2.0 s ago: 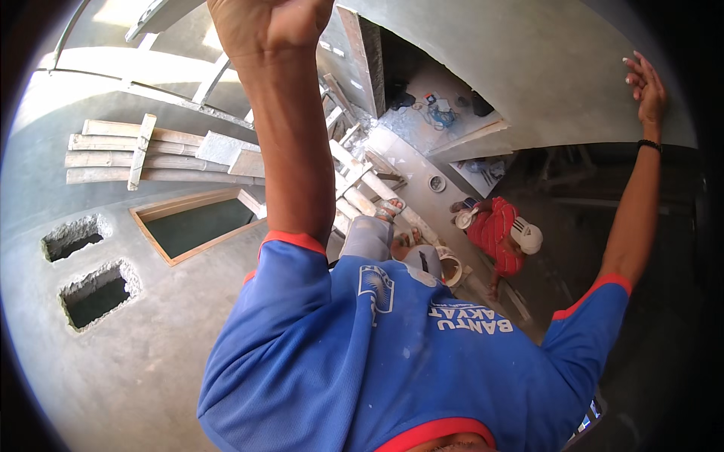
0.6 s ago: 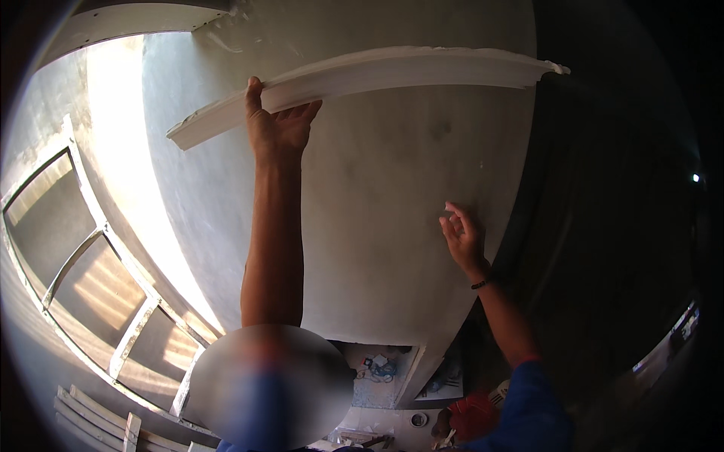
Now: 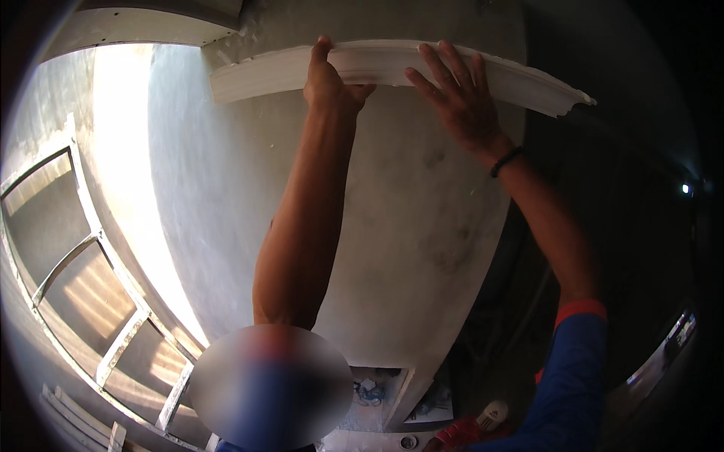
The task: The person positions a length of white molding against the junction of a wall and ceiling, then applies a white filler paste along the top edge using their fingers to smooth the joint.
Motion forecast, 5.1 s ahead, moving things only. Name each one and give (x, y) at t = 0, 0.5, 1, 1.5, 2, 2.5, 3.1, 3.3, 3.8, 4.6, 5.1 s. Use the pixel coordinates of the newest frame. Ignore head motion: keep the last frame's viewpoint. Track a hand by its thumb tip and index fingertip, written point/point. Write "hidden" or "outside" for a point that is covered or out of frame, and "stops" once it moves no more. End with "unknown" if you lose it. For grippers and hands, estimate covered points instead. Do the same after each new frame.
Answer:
long white plaster molding: (394, 61) (397, 40) (399, 13) (399, 3) outside outside outside outside outside outside outside
left hand: (323, 40)/(334, 52) (334, 20)/(345, 27) outside/(347, 6) outside/(352, 9) outside/(346, 7) outside (355, 7)/outside (351, 6)/outside (356, 7)/outside (363, 10)/outside (355, 13)/outside
right hand: (436, 90)/(408, 69) (439, 76)/(417, 54) (452, 43)/(421, 15) (463, 24)/outside (464, 15)/outside (468, 2)/outside outside outside outside outside outside

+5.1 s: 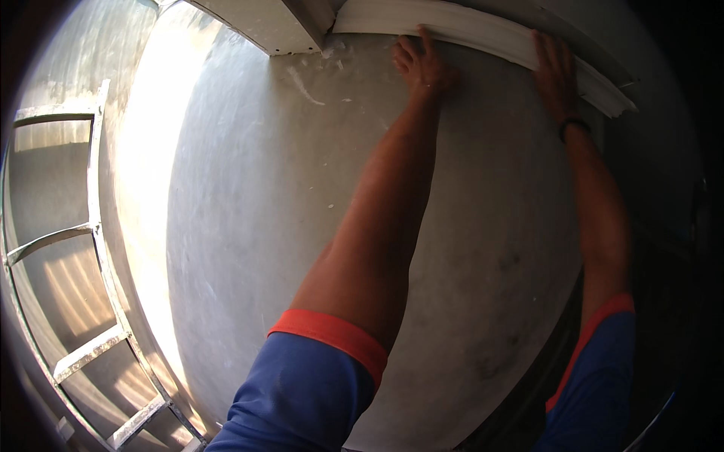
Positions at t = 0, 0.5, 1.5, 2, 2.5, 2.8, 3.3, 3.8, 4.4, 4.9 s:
long white plaster molding: (486, 32) (486, 31) (483, 30) (480, 31) (492, 38) (498, 40) (493, 37) (493, 36) (497, 36) (504, 41)
left hand: (454, 73)/(415, 27) (462, 71)/(418, 26) (460, 64)/(418, 28) (459, 57)/(419, 24) (457, 56)/(420, 24) (456, 55)/(419, 23) (453, 54)/(415, 22) (455, 57)/(413, 23) (450, 51)/(410, 24) (445, 51)/(399, 28)
right hand: (540, 66)/(534, 32) (542, 66)/(535, 30) (539, 61)/(533, 32) (531, 54)/(525, 27) (548, 79)/(549, 51) (612, 128)/(620, 126) (607, 116)/(605, 115) (602, 110)/(602, 112) (603, 113)/(601, 111) (602, 128)/(606, 122)

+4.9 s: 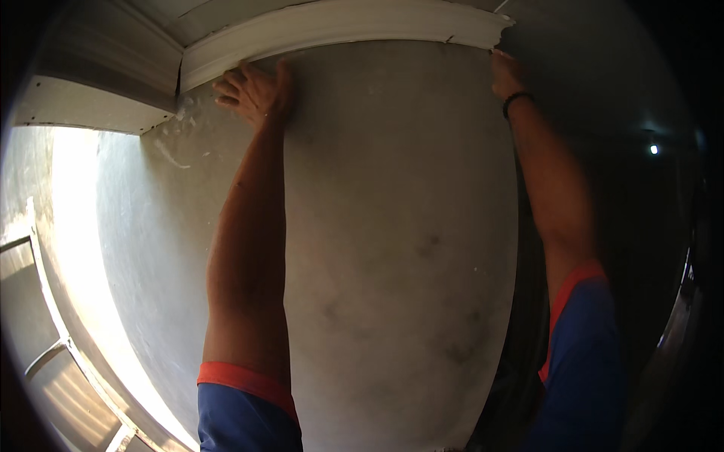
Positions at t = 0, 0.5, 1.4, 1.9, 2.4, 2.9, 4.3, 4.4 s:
long white plaster molding: (345, 21) (336, 22) (336, 21) (323, 24) (340, 22) (333, 21) (328, 28) (331, 27)
left hand: (284, 62)/(235, 61) (279, 69)/(234, 67) (280, 68)/(238, 60) (269, 72)/(229, 61) (293, 67)/(246, 54) (288, 65)/(240, 55) (280, 66)/(238, 54) (281, 65)/(239, 53)
right hand: (489, 59)/(492, 51) (486, 50)/(487, 42) (473, 46)/(479, 32) (455, 45)/(463, 30) (474, 44)/(489, 34) (470, 43)/(484, 30) (483, 53)/(480, 36) (485, 53)/(481, 36)

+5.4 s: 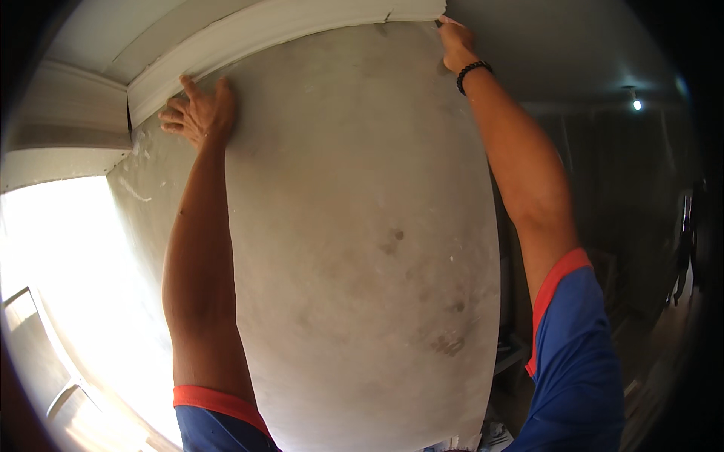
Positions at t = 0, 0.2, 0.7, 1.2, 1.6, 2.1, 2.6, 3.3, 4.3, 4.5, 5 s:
long white plaster molding: (269, 25) (268, 29) (287, 18) (286, 18) (283, 18) (263, 24) (281, 21) (284, 18) (241, 34) (284, 16) (282, 18)
left hand: (222, 81)/(181, 77) (217, 84)/(177, 81) (211, 79)/(174, 80) (208, 81)/(171, 82) (211, 81)/(174, 83) (202, 84)/(167, 84) (220, 79)/(181, 78) (230, 73)/(187, 74) (218, 77)/(174, 77) (212, 79)/(171, 80) (220, 60)/(168, 86)
right hand: (440, 28)/(438, 16) (443, 30)/(446, 26) (452, 41)/(462, 26) (441, 34)/(452, 22) (432, 35)/(440, 19) (426, 35)/(426, 19) (436, 29)/(438, 19) (454, 31)/(456, 16) (398, 101)/(400, 69) (400, 98)/(416, 66) (399, 97)/(424, 67)

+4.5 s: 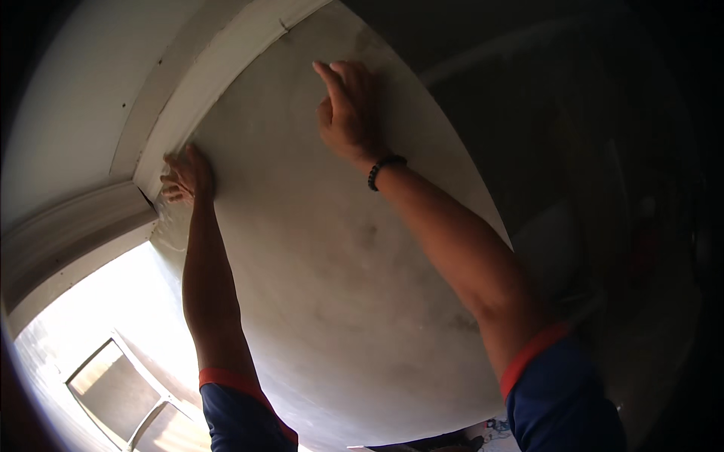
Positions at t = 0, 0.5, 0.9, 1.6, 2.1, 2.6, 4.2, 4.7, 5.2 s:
long white plaster molding: (221, 62) (222, 63) (235, 32) (222, 44) (223, 70) (224, 60) hidden hidden hidden
left hand: (191, 144)/(163, 157) (189, 126)/(164, 161) unknown
right hand: (328, 98)/(317, 66) (328, 97)/(330, 59) outside (322, 19)/outside (331, 19)/(338, 3) (331, 21)/outside unknown

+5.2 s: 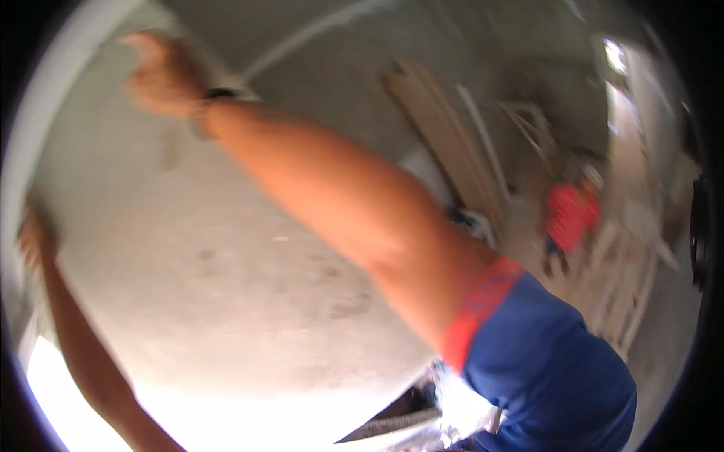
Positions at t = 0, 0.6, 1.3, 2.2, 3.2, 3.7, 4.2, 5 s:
long white plaster molding: hidden (41, 124) (44, 123) hidden hidden hidden hidden (34, 142)
right hand: (138, 81)/(132, 52) (152, 72)/(141, 44) (151, 72)/(145, 43) (144, 78)/(139, 46) (131, 90)/(125, 58) (99, 97)/(96, 72) (79, 121)/(71, 96) (138, 54)/(135, 34)

